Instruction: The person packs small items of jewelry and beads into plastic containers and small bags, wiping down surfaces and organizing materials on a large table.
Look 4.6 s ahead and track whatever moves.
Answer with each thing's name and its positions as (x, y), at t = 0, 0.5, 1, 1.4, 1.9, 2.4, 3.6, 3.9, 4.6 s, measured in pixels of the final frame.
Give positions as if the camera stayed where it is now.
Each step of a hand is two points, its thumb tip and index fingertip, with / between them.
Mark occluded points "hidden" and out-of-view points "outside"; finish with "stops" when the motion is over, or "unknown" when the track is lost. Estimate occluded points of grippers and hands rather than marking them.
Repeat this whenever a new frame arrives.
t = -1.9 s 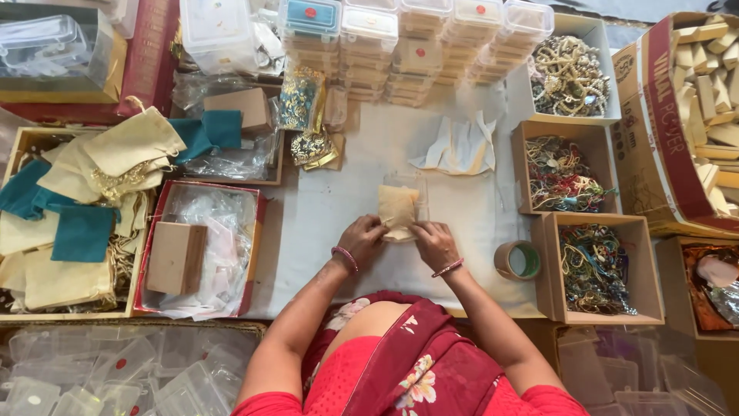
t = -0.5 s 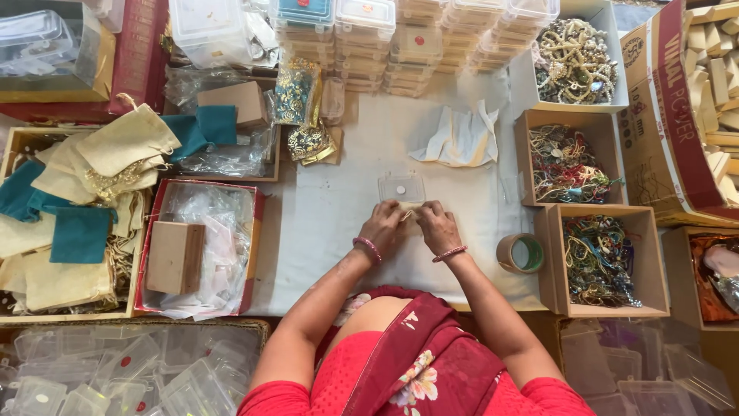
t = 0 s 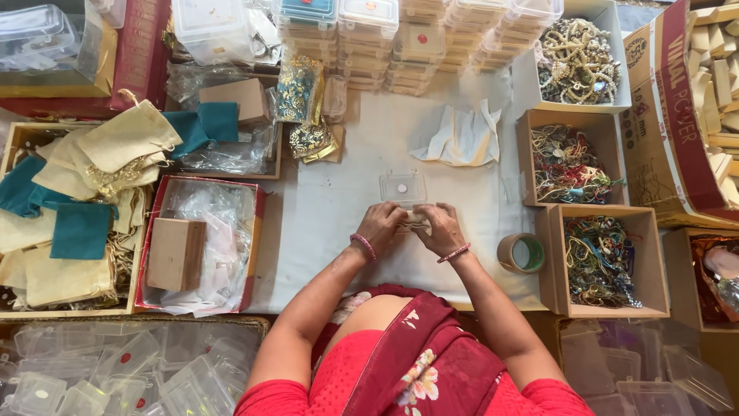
cream fabric pouch: (412, 218) (406, 213) (403, 211) (407, 208) (396, 201) hidden hidden hidden hidden
small clear plastic box with red sticker: (404, 198) (404, 198) (404, 198) (402, 189) (396, 192) (389, 190) (385, 204) (381, 205) (393, 200)
left hand: (397, 225)/(404, 215) (396, 232)/(401, 227) (400, 234)/(401, 225) (405, 221)/(400, 221) (398, 217)/(363, 169) (376, 223)/(381, 193) (382, 214)/(382, 187) stops
right hand: (414, 230)/(418, 213) (424, 224)/(415, 218) (422, 228)/(415, 219) (412, 222)/(426, 200) (412, 198)/(416, 167) (405, 234)/(409, 201) (383, 218)/(384, 197) (376, 222)/(377, 199) (399, 212)/(410, 181)

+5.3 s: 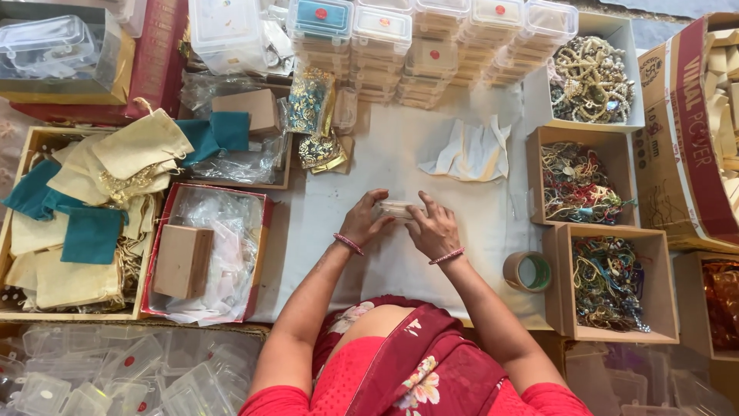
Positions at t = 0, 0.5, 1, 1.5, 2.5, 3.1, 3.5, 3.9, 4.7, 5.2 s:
left hand: (393, 219)/(384, 192) (392, 221)/(391, 199) (389, 227)/(390, 213) (392, 218)/(379, 191) (395, 232)/(389, 226) (392, 231)/(390, 226) (390, 228)/(389, 221) (385, 239)/(386, 232) (388, 223)/(387, 217) (385, 219)/(387, 203)
right hand: (409, 224)/(409, 207) (412, 227)/(422, 210) (409, 230)/(416, 206) (423, 229)/(428, 225) (405, 236)/(409, 225) (399, 240)/(405, 227) (407, 226)/(417, 207) (408, 233)/(405, 215) (411, 223)/(406, 207) (411, 225)/(404, 205)

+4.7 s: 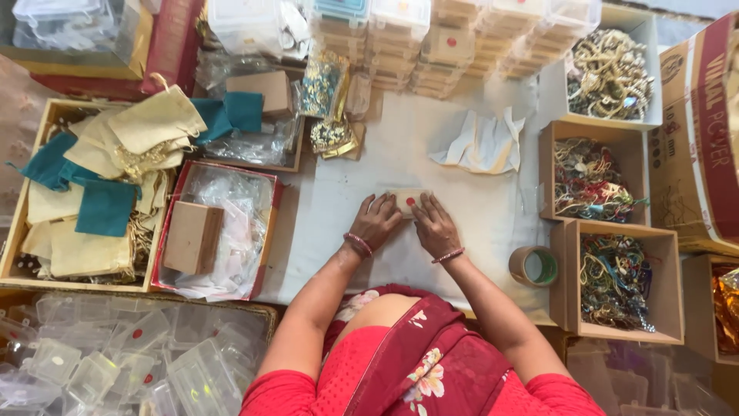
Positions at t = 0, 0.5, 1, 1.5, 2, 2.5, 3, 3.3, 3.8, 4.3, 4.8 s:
small clear plastic box with red sticker: (406, 203) (405, 200) (443, 110) (457, 24) (468, 26) stops
thin beige beaded cord: hidden hidden hidden hidden hidden hidden hidden hidden hidden (615, 277) (634, 266)
left hand: (396, 220)/(394, 214) (393, 217)/(395, 201) (394, 206)/(386, 176) (394, 202)/(389, 190) (397, 198)/(393, 181) (398, 202)/(394, 185) (397, 203)/(393, 183) (400, 204)/(395, 185) (399, 209)/(395, 192) stops
right hand: (419, 221)/(413, 204) (418, 223)/(411, 203) (463, 128)/(467, 121) (466, 44)/(474, 26) (436, 185)/(442, 169) (652, 226)/(657, 222) (607, 248)/(613, 240) (570, 261)/(586, 239) (642, 266)/(651, 263) (617, 263)/(619, 258) (591, 278)/(602, 276)

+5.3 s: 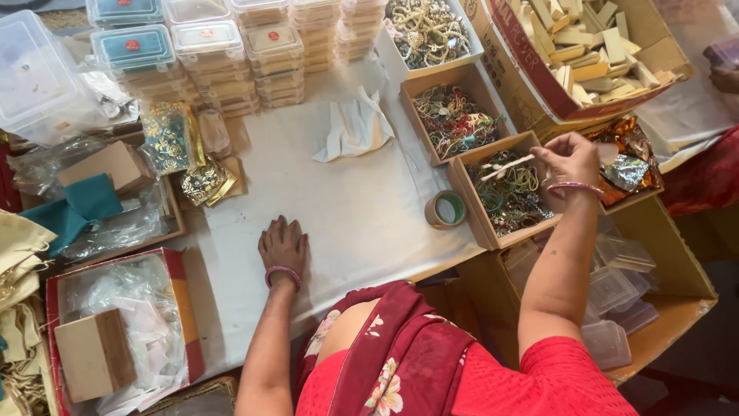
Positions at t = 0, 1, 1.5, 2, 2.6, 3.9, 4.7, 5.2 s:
thin beige beaded cord: (508, 166) (316, 247) (327, 238) (321, 238) (324, 236) (301, 240) (313, 211) (313, 209)
left hand: (305, 236)/(294, 222) (305, 249)/(297, 239) (301, 248)/(293, 246) (297, 254)/(287, 253) (288, 256)/(280, 257) (267, 250)/(263, 249) (271, 239)/(273, 233) (270, 237)/(265, 228)
right hand: (536, 150)/(545, 147) (331, 258)/(330, 247) (358, 224)/(360, 221) (337, 236)/(342, 231) (399, 180)/(402, 178) (333, 229)/(333, 229) (350, 250)/(340, 244) (389, 152)/(392, 118)

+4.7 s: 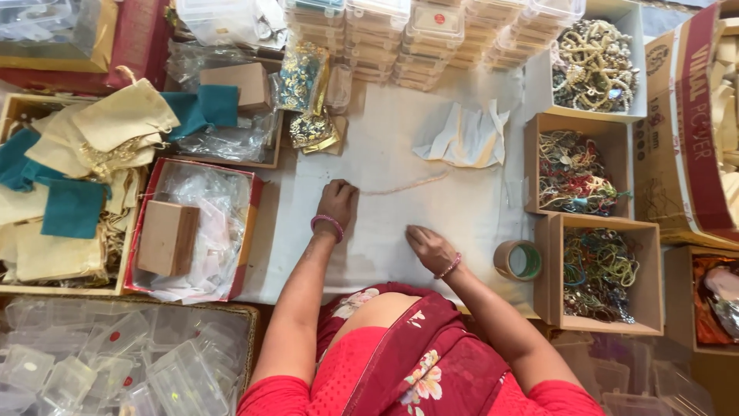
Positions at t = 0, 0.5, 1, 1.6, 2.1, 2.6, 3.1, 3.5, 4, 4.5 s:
thin beige beaded cord: (400, 188) (402, 187) (397, 187) (391, 187) (427, 186) (405, 184) (430, 183) (401, 184) (387, 187) (409, 186)
white wiping cloth: (466, 138) (466, 138) (388, 161) (448, 161) (377, 173) (471, 164) (393, 165) (471, 156) (425, 163) (487, 157)
right hand: (415, 241)/(408, 231) (500, 170)/(523, 139) (396, 169)/(399, 162) (422, 203)/(434, 173) (361, 214)/(369, 184) (447, 193)/(460, 175) (378, 214)/(385, 182) (450, 183)/(454, 165) (432, 201)/(417, 179) (460, 188)/(458, 176)

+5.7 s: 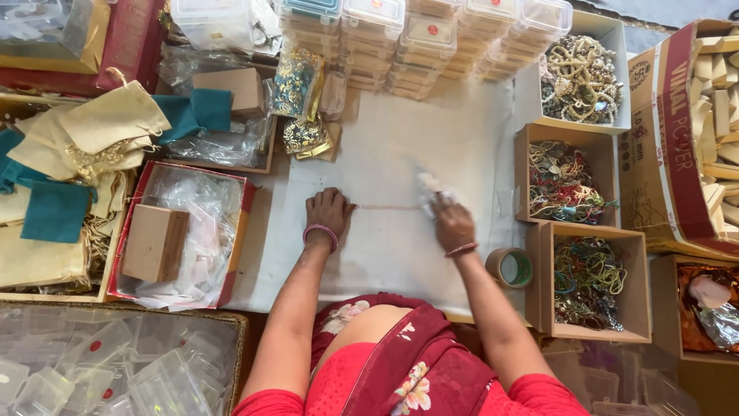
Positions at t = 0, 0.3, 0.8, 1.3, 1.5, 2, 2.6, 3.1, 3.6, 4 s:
thin beige beaded cord: (388, 207) (390, 208) (385, 207) (426, 207) (373, 205) (386, 206) (397, 206) (433, 209) (383, 206) (375, 207)
white wiping cloth: (431, 187) (424, 166) (425, 192) (366, 188) (396, 194) (423, 174) (457, 187) (383, 196) (415, 174) (405, 194)
right hand: (443, 214)/(432, 200) (430, 181)/(430, 176) (439, 218)/(425, 203) (386, 217)/(365, 199) (404, 223)/(387, 204) (426, 198)/(416, 176) (460, 209)/(453, 191) (393, 217)/(377, 203) (423, 198)/(413, 182) (421, 217)/(405, 201)

